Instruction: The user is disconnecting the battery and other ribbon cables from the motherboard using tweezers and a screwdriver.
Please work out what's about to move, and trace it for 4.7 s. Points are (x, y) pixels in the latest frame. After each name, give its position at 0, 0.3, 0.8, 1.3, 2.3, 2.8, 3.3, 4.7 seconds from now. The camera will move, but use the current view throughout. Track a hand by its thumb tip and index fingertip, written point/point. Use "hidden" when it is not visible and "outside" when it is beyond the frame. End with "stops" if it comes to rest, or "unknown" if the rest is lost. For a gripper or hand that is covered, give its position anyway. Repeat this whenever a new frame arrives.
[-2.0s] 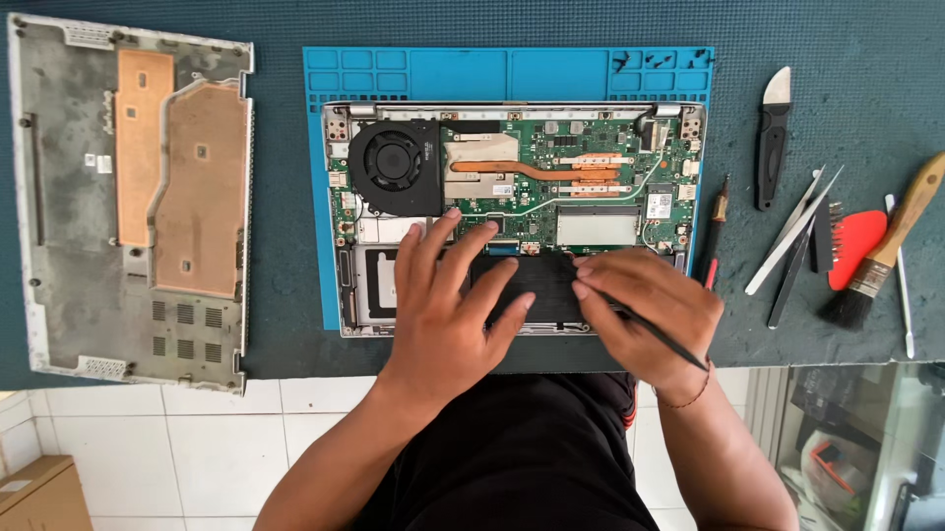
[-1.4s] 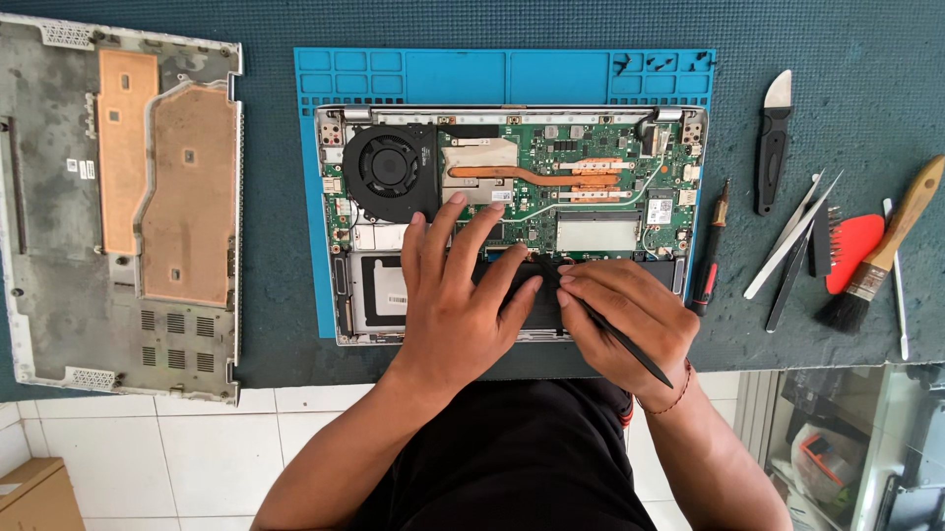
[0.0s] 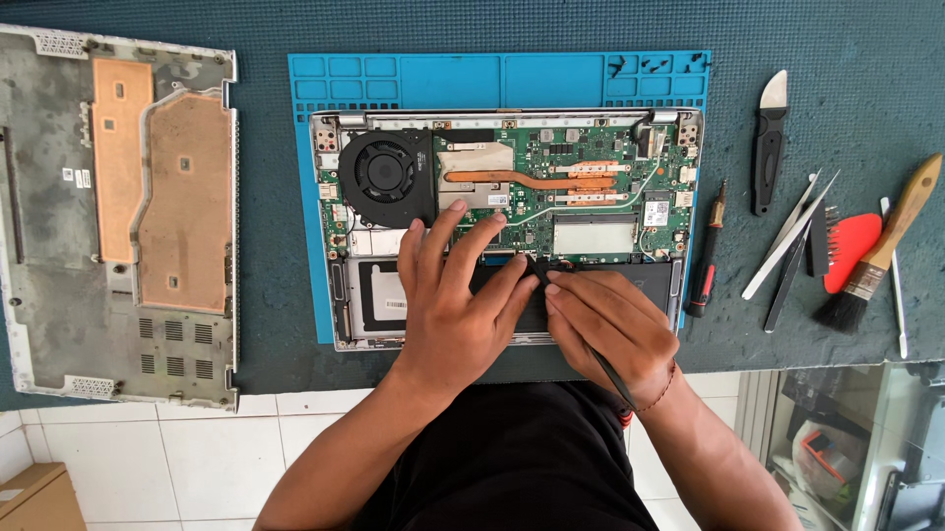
black plastic spudger: (589, 347) (592, 346) (584, 342) (587, 347) (588, 353) (586, 352) (586, 352) (633, 306)
right hand: (546, 296)/(547, 295) (548, 297)/(551, 297) (540, 294)/(543, 292) (543, 295)/(543, 293) (542, 302)/(543, 297) (542, 301)/(543, 296) (541, 301)/(543, 296) (585, 271)/(583, 267)

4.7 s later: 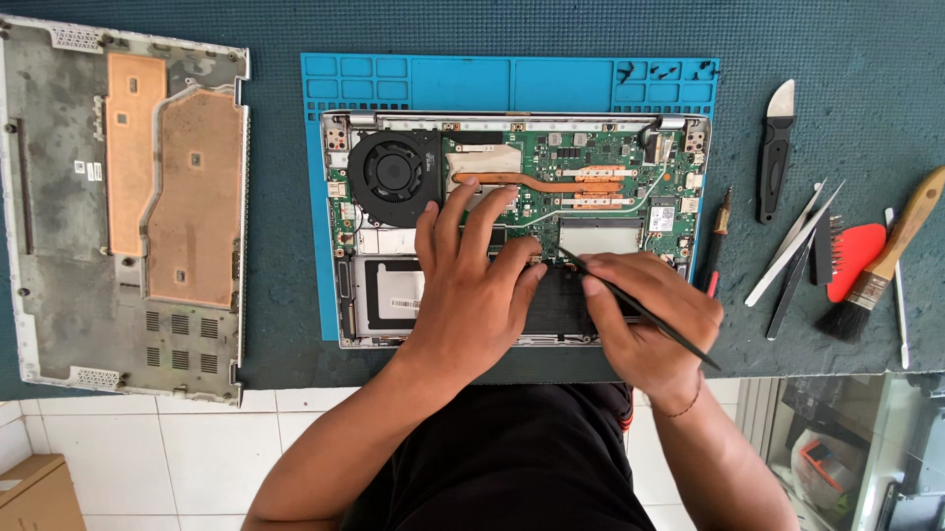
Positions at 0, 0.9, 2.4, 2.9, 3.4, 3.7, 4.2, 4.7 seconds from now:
black plastic spudger: (639, 308) (639, 272) (628, 209) (631, 212) (648, 200) (707, 235) (665, 313) (637, 289)
left hand: (543, 265)/(533, 256) (540, 265)/(528, 257) (531, 254)/(528, 258) (529, 253)/(530, 262) (509, 250)/(512, 238) (512, 268)/(499, 257) (531, 291)/(520, 270) (534, 294)/(519, 269)
right hand: (592, 273)/(590, 268) (578, 259)/(575, 251) (575, 237)/(565, 226) (579, 240)/(568, 229) (588, 226)/(579, 221) (632, 244)/(624, 236) (680, 262)/(633, 271) (624, 288)/(613, 274)

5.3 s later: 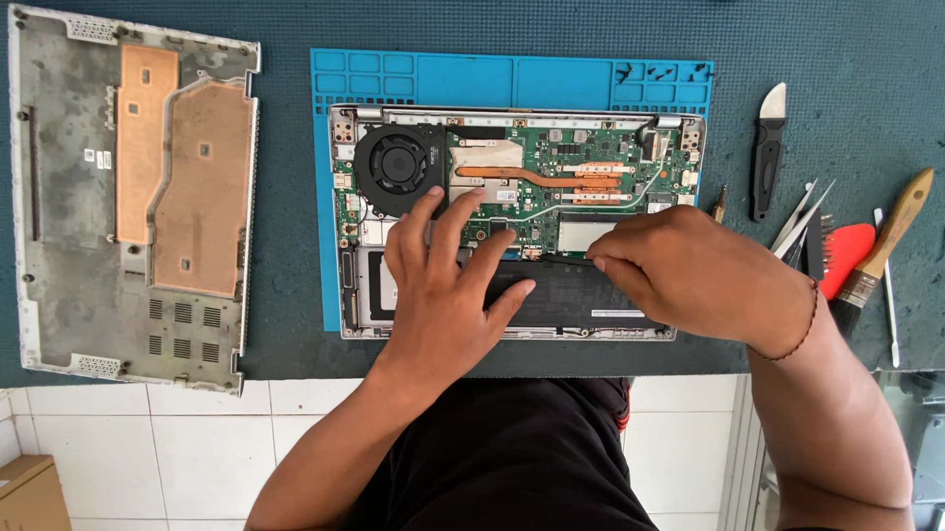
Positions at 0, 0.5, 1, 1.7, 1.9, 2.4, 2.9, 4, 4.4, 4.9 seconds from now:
black plastic spudger: (620, 264) (618, 261) (620, 260) (664, 256) (667, 269) (656, 276) (675, 271) (763, 261) stops
red and black screwdriver: (718, 218) (718, 218) (718, 218) (718, 218) (718, 218) (718, 218) (718, 218) (739, 253) (785, 252) (810, 287)
left hand: (533, 281)/(508, 240) (534, 276)/(525, 254) (537, 276)/(523, 246) (537, 279)/(530, 263) (536, 280)/(529, 265) (517, 263)/(528, 263) (534, 273)/(534, 267) (458, 296)/(433, 274) (497, 314)/(488, 300) (637, 336)/(634, 310)
right hand: (604, 260)/(647, 283) (598, 262)/(591, 268) (596, 267)/(582, 259) (636, 255)/(623, 244) (630, 276)/(622, 250) (625, 279)/(614, 262) (637, 269)/(626, 248) (724, 244)/(737, 225) (784, 257)/(784, 245) (784, 267)/(872, 254)

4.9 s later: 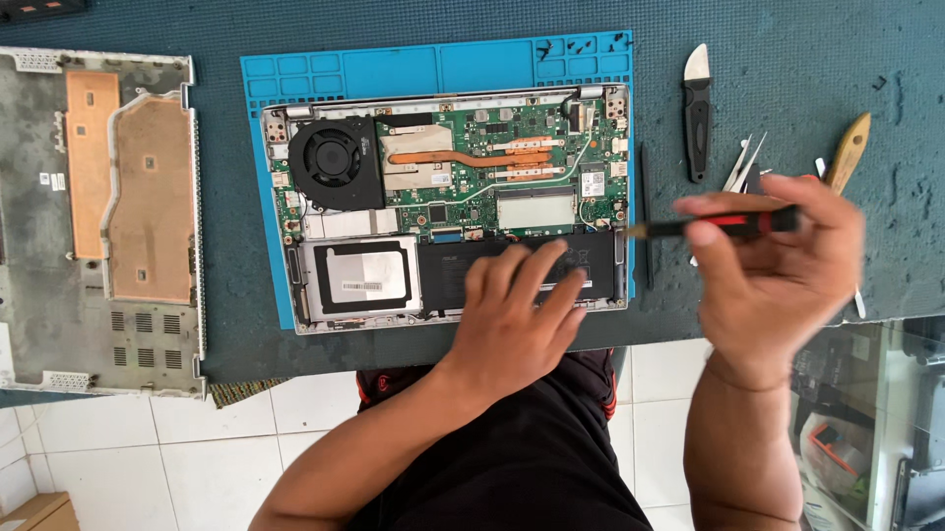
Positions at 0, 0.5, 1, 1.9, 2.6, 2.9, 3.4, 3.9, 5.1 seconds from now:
red and black screwdriver: (701, 226) (653, 216) (643, 211) (609, 226) (608, 228) (618, 223) (614, 217) (617, 221) (619, 228)
left hand: (581, 306)/(574, 279) (599, 297)/(588, 267) (596, 295)/(587, 273) (610, 311)/(584, 275) (603, 306)/(582, 276) (597, 304)/(584, 280) (592, 306)/(584, 284) (587, 304)/(584, 302) (589, 309)/(582, 289)
right hand: (694, 215)/(769, 191) (637, 206)/(687, 175) (605, 209)/(655, 181) (593, 224)/(641, 244) (605, 232)/(604, 220) (590, 232)/(624, 216) (597, 214)/(620, 205) (614, 211)/(622, 208) (597, 218)/(624, 212)

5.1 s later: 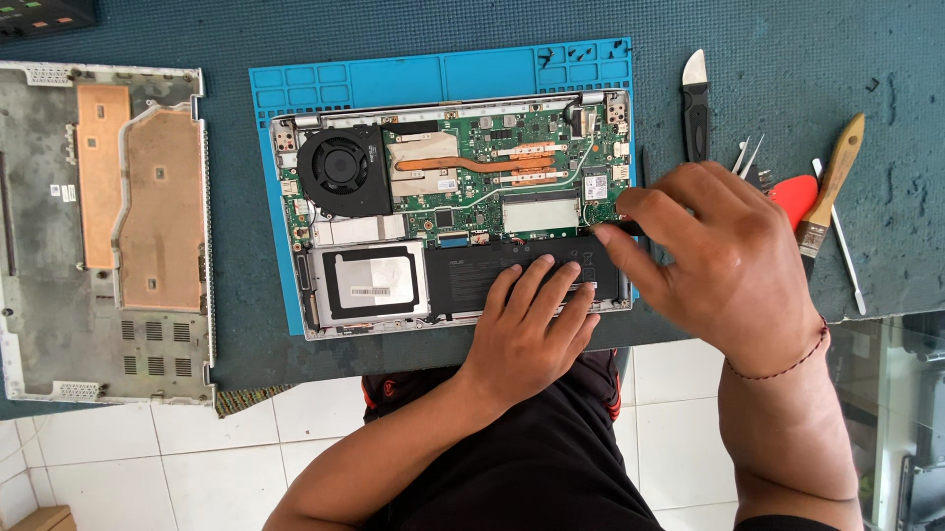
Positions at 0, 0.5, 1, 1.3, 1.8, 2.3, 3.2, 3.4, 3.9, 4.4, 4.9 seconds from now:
red and black screwdriver: (628, 229) (628, 224) (624, 226) (622, 227) (627, 224) (675, 218) (660, 265) (664, 267) (646, 273) (596, 300) (511, 309)
left hand: (595, 309)/(588, 290) (595, 308)/(588, 289) (595, 307)/(588, 290) (595, 308)/(587, 289) (594, 308)/(588, 288) (600, 313)/(590, 290) (575, 311)/(563, 294) (567, 311)/(563, 300) (563, 315)/(559, 306) (549, 318)/(546, 314) (464, 338)/(464, 324)
right hand: (603, 220)/(630, 213) (603, 218)/(628, 209) (602, 214)/(623, 211) (605, 220)/(620, 212) (601, 215)/(635, 219) (663, 213)/(680, 200) (666, 238)/(689, 237) (671, 241)/(697, 239) (647, 250)/(673, 250) (594, 284)/(619, 286) (501, 321)/(522, 290)

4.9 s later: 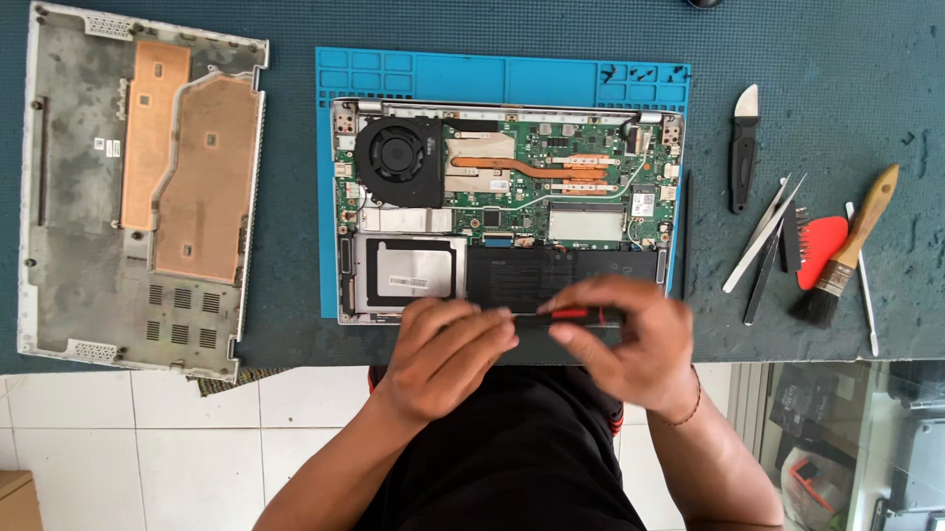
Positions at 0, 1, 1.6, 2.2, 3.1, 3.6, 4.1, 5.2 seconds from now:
red and black screwdriver: (569, 316) (495, 307) (462, 322) (457, 331) (448, 329) (436, 330) stops
left hand: (513, 339)/(516, 326) (492, 354)/(442, 350) (472, 318)/(444, 315) (467, 322)/(443, 316) stops
right hand: (556, 327)/(583, 297) (501, 313)/(498, 270) (455, 334)/(438, 311) (457, 347)/(446, 342) (447, 343)/(474, 361) (421, 341)/(454, 355) (433, 327)/(446, 332) (431, 329)/(441, 323)

